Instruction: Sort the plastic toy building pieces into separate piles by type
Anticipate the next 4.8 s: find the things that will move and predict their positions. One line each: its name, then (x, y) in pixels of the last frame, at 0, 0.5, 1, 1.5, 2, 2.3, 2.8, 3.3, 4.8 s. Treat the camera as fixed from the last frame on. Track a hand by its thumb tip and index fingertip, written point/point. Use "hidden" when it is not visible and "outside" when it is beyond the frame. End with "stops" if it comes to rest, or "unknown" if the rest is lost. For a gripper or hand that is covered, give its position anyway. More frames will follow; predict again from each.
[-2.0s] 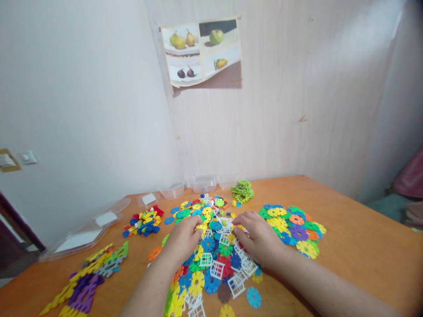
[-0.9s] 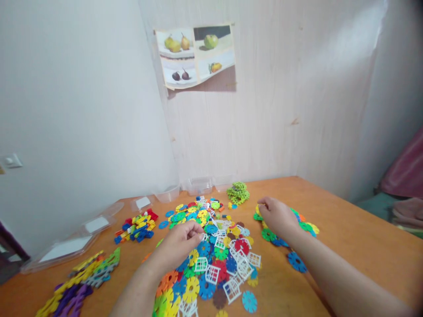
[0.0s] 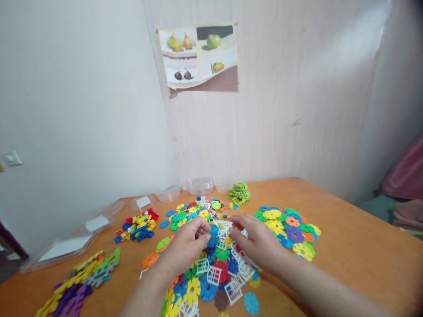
blue flower disc: (213, 231) (253, 216) (265, 209) (265, 209) (265, 209) (265, 209) hidden hidden hidden
green flower disc: (222, 254) (222, 254) (222, 250) (220, 246) (218, 237) (226, 238) (265, 211) hidden hidden
yellow flower disc: hidden hidden hidden hidden hidden hidden hidden (191, 224) (251, 216)
left hand: (210, 237)/(210, 236) (216, 243)/(218, 245) (215, 259)/(222, 257) (220, 255)/(219, 248) (214, 234)/(214, 243) (221, 233)/(222, 244) (186, 215)/(186, 216) (192, 228)/(194, 218) (195, 220)/(193, 216)
right hand: (234, 229)/(229, 223) (254, 211)/(253, 218) (272, 206)/(271, 207) (238, 229)/(236, 231) (232, 240)/(228, 239) (229, 237)/(223, 233) (271, 204)/(268, 205) (268, 207)/(266, 203) (249, 219)/(250, 215)

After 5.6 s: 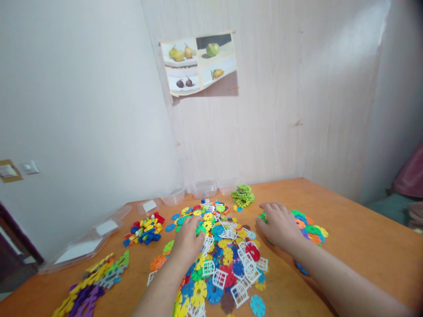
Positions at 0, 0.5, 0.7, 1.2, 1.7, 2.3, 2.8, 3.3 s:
green flower disc: (200, 229) (230, 246) (233, 246) (268, 216) (274, 211) hidden hidden hidden
yellow flower disc: hidden hidden hidden (207, 226) (207, 232) (222, 232) (249, 220) (273, 215)
left hand: (200, 233)/(203, 221) (231, 237)/(226, 224) (232, 235)/(227, 224) (207, 232)/(209, 222) (204, 231)/(210, 229) (219, 232)/(219, 220) (211, 222)/(210, 216) (192, 225)/(192, 224)
right hand: (260, 217)/(261, 210) (230, 259)/(221, 237) (232, 251)/(227, 239) (269, 219)/(272, 217) (278, 214)/(278, 215) (239, 237)/(234, 218) (249, 226)/(248, 217) (271, 214)/(274, 207)

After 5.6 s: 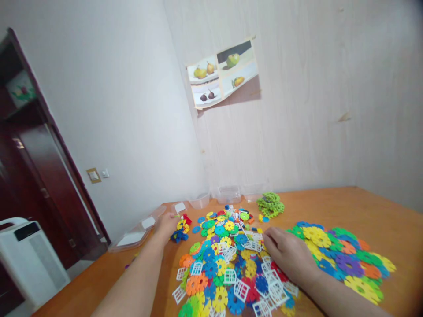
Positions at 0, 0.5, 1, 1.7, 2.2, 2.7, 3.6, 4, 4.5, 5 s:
blue flower disc: hidden hidden hidden hidden (238, 244) (255, 251) hidden hidden hidden hidden
red flower disc: hidden hidden hidden hidden hidden hidden (279, 268) (268, 257) (301, 224) (317, 224)
left hand: (184, 217)/(182, 221) (180, 216)/(177, 216) (187, 214)/(188, 214) (226, 239)/(231, 230) (238, 240)/(241, 242) (251, 238)/(253, 250) (243, 243)/(244, 247) (250, 253)/(251, 255) (242, 243)/(243, 244) (211, 232)/(211, 233)
right hand: (268, 237)/(268, 244) (268, 237)/(268, 245) (269, 237)/(268, 244) (268, 236)/(268, 242) (264, 238)/(263, 244) (254, 256)/(246, 235) (293, 284)/(285, 263) (269, 263)/(271, 264) (304, 218)/(307, 229) (317, 224)/(318, 224)

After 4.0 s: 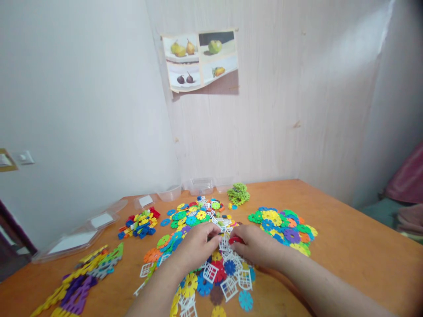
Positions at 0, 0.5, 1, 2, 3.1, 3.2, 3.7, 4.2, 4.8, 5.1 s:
red flower disc: (236, 240) (263, 209) (273, 208) (275, 219) stops
blue flower disc: hidden hidden hidden (219, 240) (256, 215) (259, 215) (272, 215) hidden hidden hidden
yellow flower disc: hidden hidden hidden hidden (188, 249) (189, 247) (212, 239) (252, 217) (261, 211) (273, 214)
left hand: (220, 238)/(221, 240) (213, 230)/(214, 231) (181, 224)/(182, 225) (214, 237)/(213, 230) (191, 260)/(189, 247) (189, 257)/(188, 247) (208, 236)/(207, 232) (211, 224)/(207, 223) (190, 244)/(185, 241) (188, 251)/(187, 243)
right hand: (236, 244)/(237, 246) (265, 204)/(266, 213) (273, 208)/(273, 208) (220, 251)/(215, 228) (252, 216)/(253, 210) (248, 219)/(248, 214) (225, 245)/(220, 226) (251, 220)/(255, 217) (258, 213)/(258, 206) (244, 222)/(243, 216)

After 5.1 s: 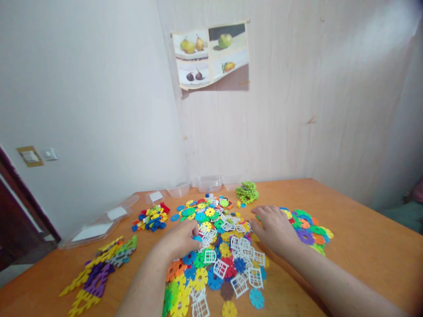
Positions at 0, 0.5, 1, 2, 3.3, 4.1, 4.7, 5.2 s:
light blue flower disc: (197, 238) (196, 232) (230, 235) (282, 211) (287, 212) hidden hidden hidden
yellow flower disc: hidden hidden hidden (203, 224) (213, 224) (276, 204) (280, 210) (270, 203)
left hand: (198, 246)/(196, 238) (196, 237)/(194, 231) (230, 236)/(227, 228) (206, 226)/(206, 223) (211, 220)/(211, 219) (202, 210)/(200, 210) (195, 232)/(192, 229) (198, 223)/(200, 221)
right hand: (254, 220)/(253, 214) (249, 224)/(246, 218) (229, 249)/(223, 228) (283, 214)/(283, 208) (244, 227)/(239, 216) (276, 209)/(280, 207) (283, 212)/(286, 212) (277, 206)/(277, 205)

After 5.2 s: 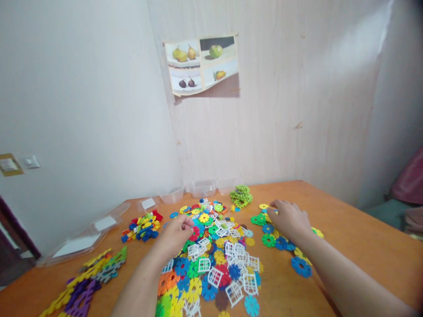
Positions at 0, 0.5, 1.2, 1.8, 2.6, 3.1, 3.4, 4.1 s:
red flower disc: (194, 233) (228, 242) (275, 215) (264, 217) (264, 217) (264, 217) (264, 217) hidden
yellow flower disc: hidden hidden (184, 234) (186, 233) (226, 236) (257, 213) (273, 212) (272, 214)
left hand: (192, 231)/(193, 229) (225, 237)/(221, 233) (181, 218)/(181, 220) (185, 239)/(188, 234) (223, 232)/(222, 228) (199, 218)/(197, 215) (189, 230)/(187, 227) (184, 228)/(186, 230)
right hand: (269, 210)/(270, 208) (228, 251)/(221, 234) (273, 214)/(277, 215) (258, 218)/(259, 214) (227, 248)/(221, 228) (256, 216)/(256, 210) (273, 215)/(275, 213) (240, 230)/(238, 226)

